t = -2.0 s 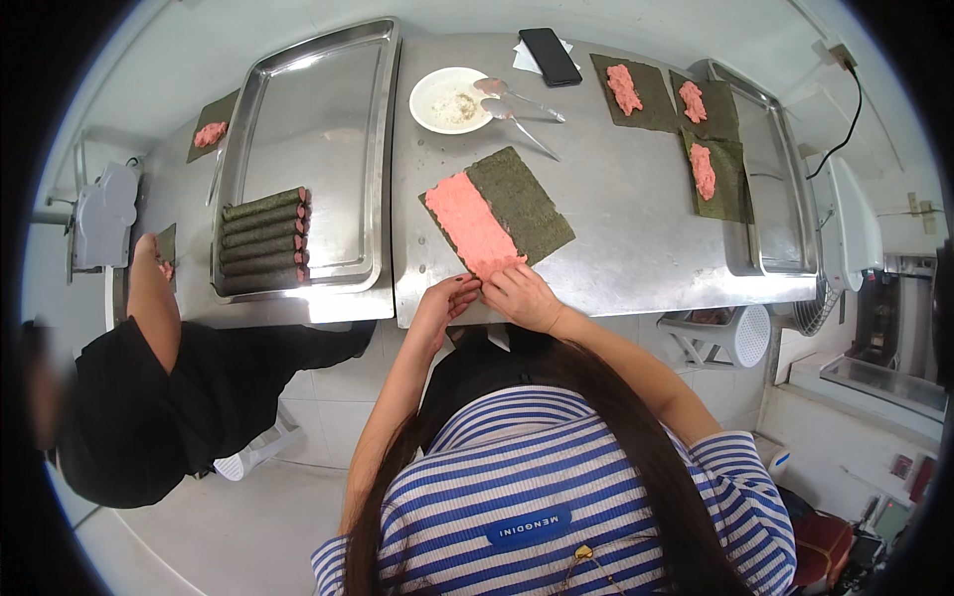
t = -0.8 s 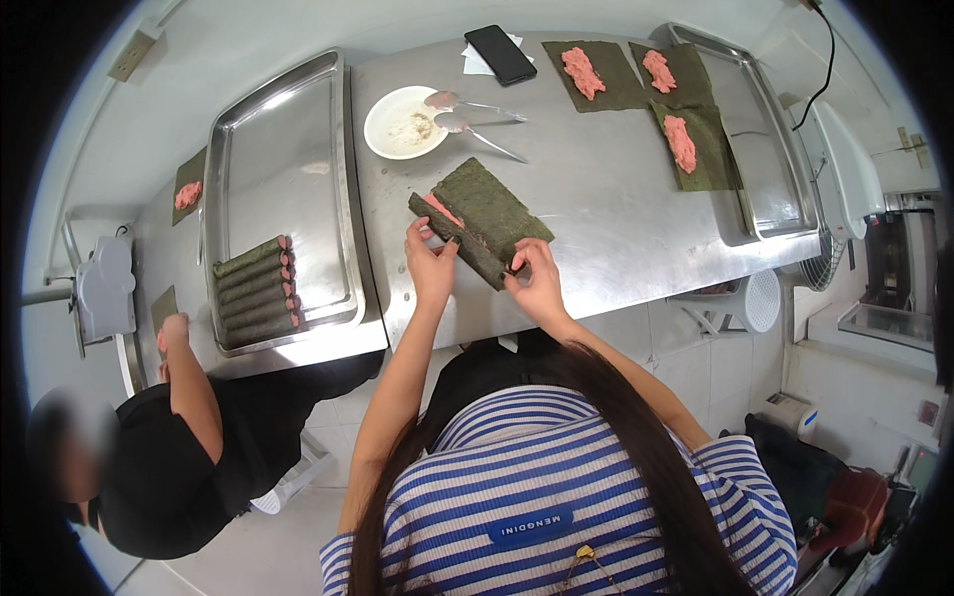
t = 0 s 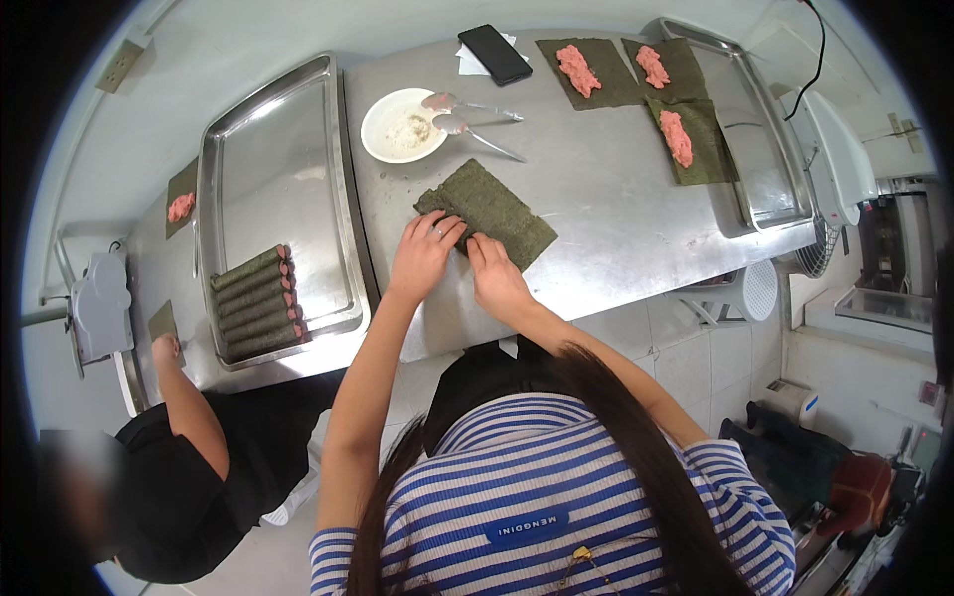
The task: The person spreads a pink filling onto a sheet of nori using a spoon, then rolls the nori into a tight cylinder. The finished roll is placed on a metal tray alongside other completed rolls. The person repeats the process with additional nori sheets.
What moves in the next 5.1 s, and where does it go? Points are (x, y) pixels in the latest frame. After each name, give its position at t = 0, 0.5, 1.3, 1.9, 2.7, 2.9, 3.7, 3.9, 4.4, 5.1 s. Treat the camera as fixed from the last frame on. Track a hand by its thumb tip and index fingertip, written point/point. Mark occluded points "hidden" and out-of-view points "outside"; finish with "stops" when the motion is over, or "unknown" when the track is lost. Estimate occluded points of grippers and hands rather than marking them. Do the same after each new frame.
nori sheet with pink filling: (481, 222) (488, 218) (498, 263) (501, 258) (501, 252) stops
left hand: (446, 244)/(461, 223) (444, 234)/(458, 220) (458, 298)/(465, 279) (458, 294)/(463, 278) (458, 283)/(465, 259) (466, 286)/(475, 261) (461, 287)/(466, 268) (456, 285)/(459, 271) (453, 283)/(459, 263) (463, 276)/(464, 260)
right hand: (480, 273)/(474, 241) (485, 262)/(482, 237) (528, 301)/(526, 283) (506, 300)/(502, 284) (500, 290)/(495, 271) (498, 285)/(495, 268) (515, 283)/(511, 267) (497, 283)/(494, 270) (545, 276)/(542, 263) (507, 270)/(505, 260)

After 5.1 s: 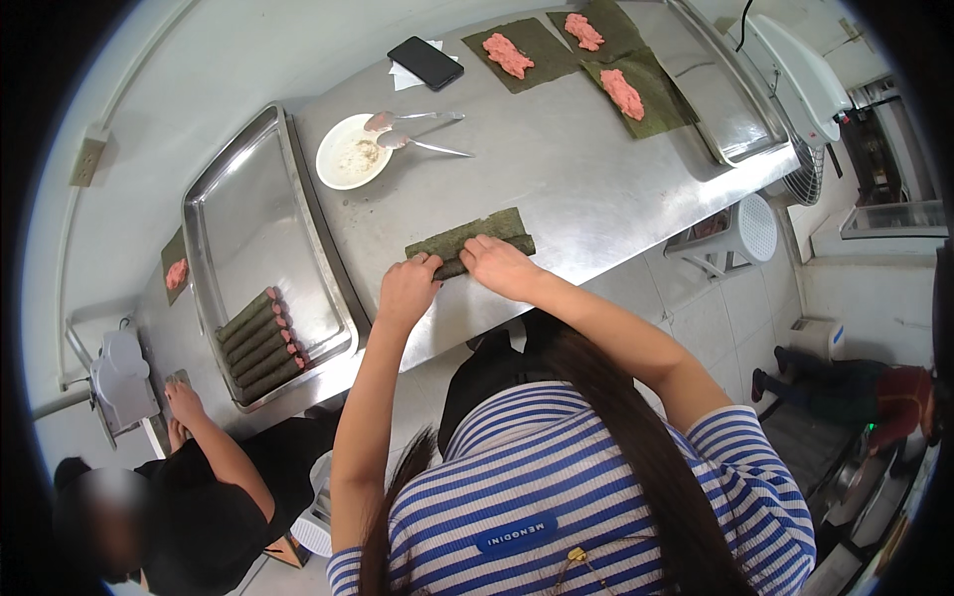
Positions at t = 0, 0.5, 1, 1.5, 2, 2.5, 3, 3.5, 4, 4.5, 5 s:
nori sheet with pink filling: (464, 246) (469, 246) (464, 241) (472, 238) (465, 237) (463, 242) (462, 244) (413, 241) stops
left hand: (438, 283)/(434, 267) (434, 278)/(435, 260) (441, 271)/(438, 250) (438, 267)/(435, 250) (438, 263)/(432, 242) (437, 263)/(432, 249) (436, 266)/(433, 250) (439, 287)/(418, 256) (434, 275)/(411, 246) unknown
right hand: (478, 267)/(475, 258) (519, 244)/(512, 235) (473, 258)/(464, 245) (522, 238)/(517, 230) (467, 257)/(456, 241) (489, 247)/(481, 231) (501, 248)/(488, 232) (442, 253)/(433, 235) (425, 237)/(410, 218) (384, 191)/(361, 179) (400, 201)/(377, 198)

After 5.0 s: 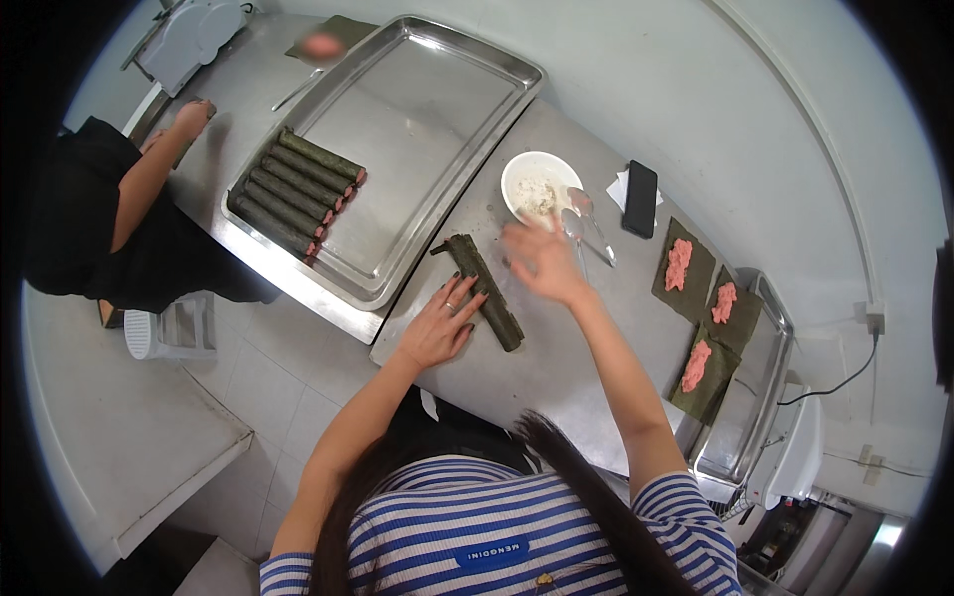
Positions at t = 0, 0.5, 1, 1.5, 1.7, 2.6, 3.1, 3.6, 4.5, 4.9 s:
nori sheet with pink filling: (484, 291) (484, 291) (484, 292) (484, 294) (485, 292) (485, 293) (480, 303) (481, 315) stops
right hand: (519, 259)/(509, 235) (506, 283)/(492, 259) (530, 231)/(534, 206) (527, 346)/(510, 322) (534, 276)/(536, 246) (527, 349)/(525, 318) (503, 336)/(502, 311) (494, 334)/(493, 322) (481, 328)/(486, 312) (516, 343)/(520, 327)

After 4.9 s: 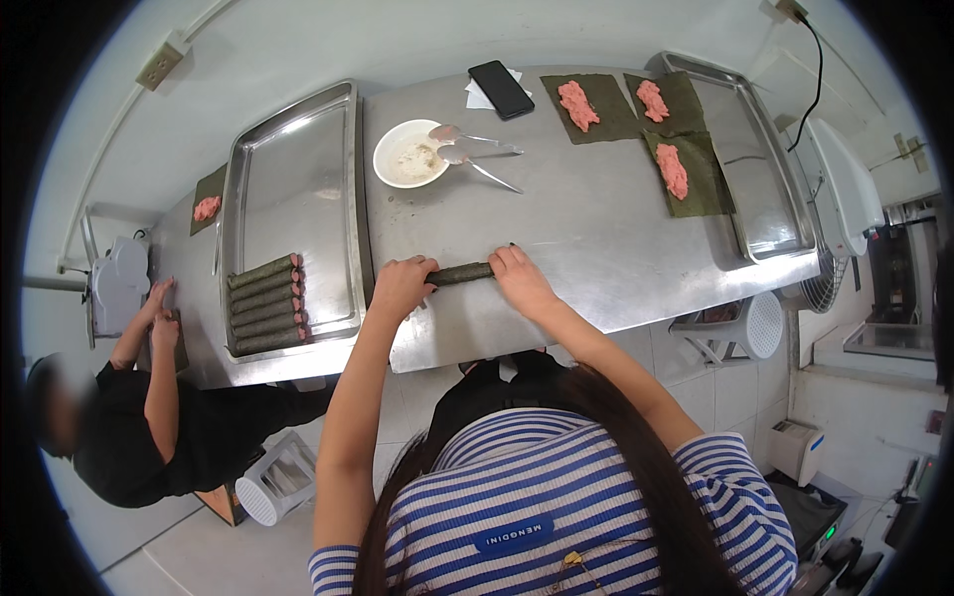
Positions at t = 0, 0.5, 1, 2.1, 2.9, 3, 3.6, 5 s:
metal spoon: (477, 167) (477, 167) (475, 170) (541, 258) (531, 263) (528, 262) (384, 266) (472, 174)
left hand: (432, 287)/(431, 272) (450, 288)/(452, 269) (479, 287)/(483, 266) (491, 281)/(491, 263) (493, 287)/(496, 268) (493, 285)/(495, 267) (486, 289)/(475, 263) (423, 297)/(414, 263)
right hand: (501, 275)/(493, 261) (510, 275)/(499, 262) (505, 198)/(502, 177) (550, 261)/(555, 256) (539, 257)/(539, 247) (539, 254)/(538, 244) (397, 231)/(399, 233) (493, 186)/(482, 178)

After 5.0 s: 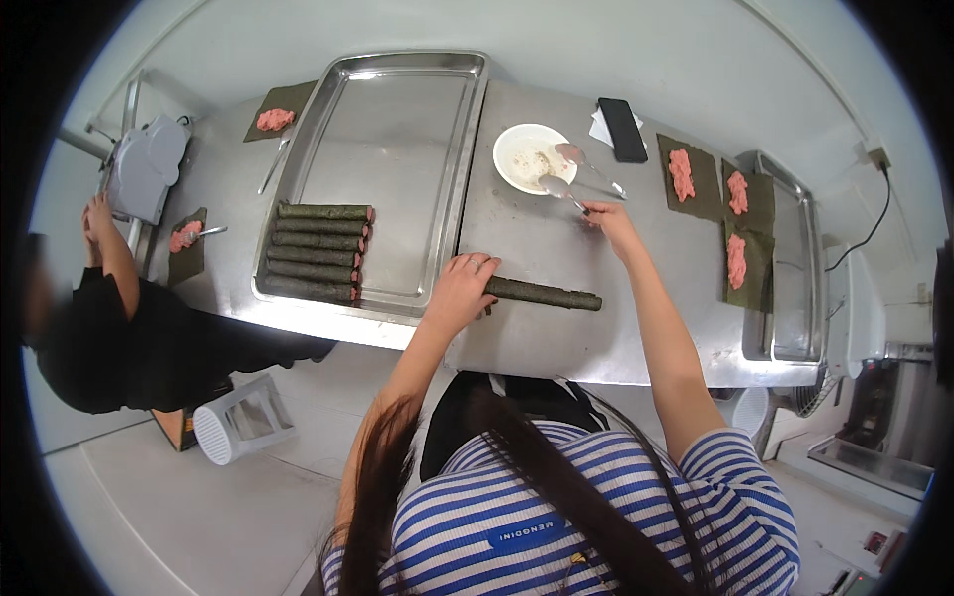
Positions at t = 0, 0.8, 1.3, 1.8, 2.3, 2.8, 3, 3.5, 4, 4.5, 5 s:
nori sheet with pink filling: (529, 292) (526, 298) (525, 302) (532, 362) (528, 372) (531, 373) (529, 375) (531, 382) (500, 347) (339, 189) (329, 199)
left hand: (494, 300)/(499, 265) (485, 308)/(494, 286) (497, 321)/(503, 295) (475, 382)/(461, 387) (509, 398)/(501, 379) (507, 394)/(501, 378) (509, 399)/(501, 379) (519, 400)/(511, 383) (480, 362)/(477, 343) (327, 202)/(341, 192) (311, 205)/(328, 197)
right hand: (586, 218)/(577, 205) (531, 307)/(523, 293) (532, 312)/(522, 300) (532, 372)/(519, 366) (548, 370)/(531, 363) (553, 372)/(541, 359) (548, 378)/(534, 365) (550, 378)/(538, 366) (527, 352)/(516, 334) (371, 202)/(370, 190) (350, 207)/(350, 195)

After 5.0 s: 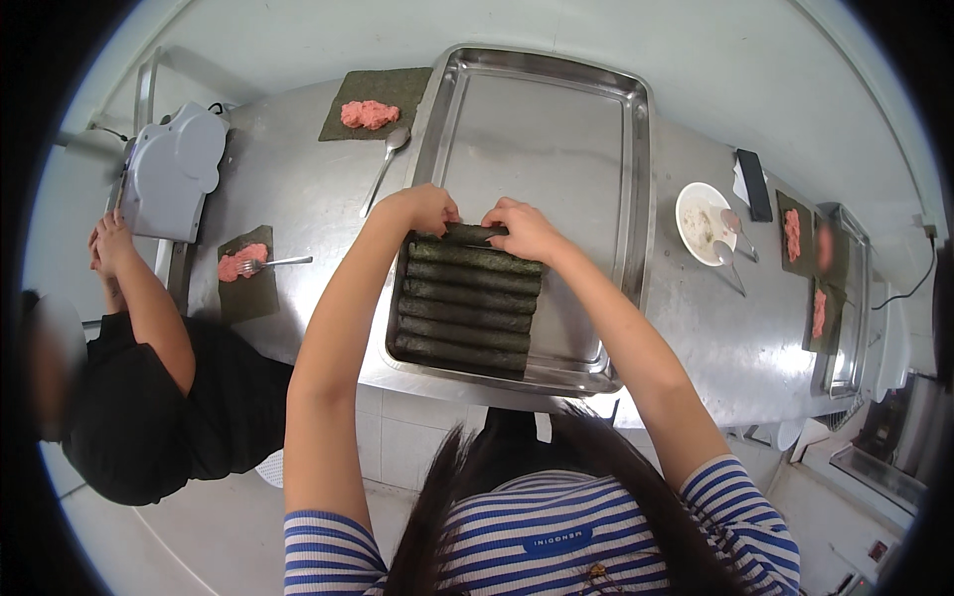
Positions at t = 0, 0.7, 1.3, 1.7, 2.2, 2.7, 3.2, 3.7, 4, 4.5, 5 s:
nori sheet with pink filling: (824, 317) (824, 317) (824, 317) (824, 317) (824, 317) (824, 317) (824, 317) (824, 317) (824, 317) (816, 333) (743, 383)
left hand: (435, 233)/(451, 221) (439, 236)/(468, 230) (437, 238)/(466, 229) (421, 230)/(451, 222) (430, 221)/(450, 220) (414, 214)/(430, 210) (487, 258)/(492, 217) (535, 282)/(541, 235) (682, 377)/(699, 341) (780, 332)/(769, 336) (714, 338)/(712, 344)
right hand: (492, 242)/(486, 225) (506, 244)/(491, 231) (499, 275)/(498, 236) (504, 240)/(502, 222) (489, 233)/(479, 226) (531, 223)/(525, 219) (523, 234)/(514, 224) (681, 278)/(673, 263) (772, 326)/(774, 315) (785, 342)/(787, 340) (750, 325)/(752, 313)

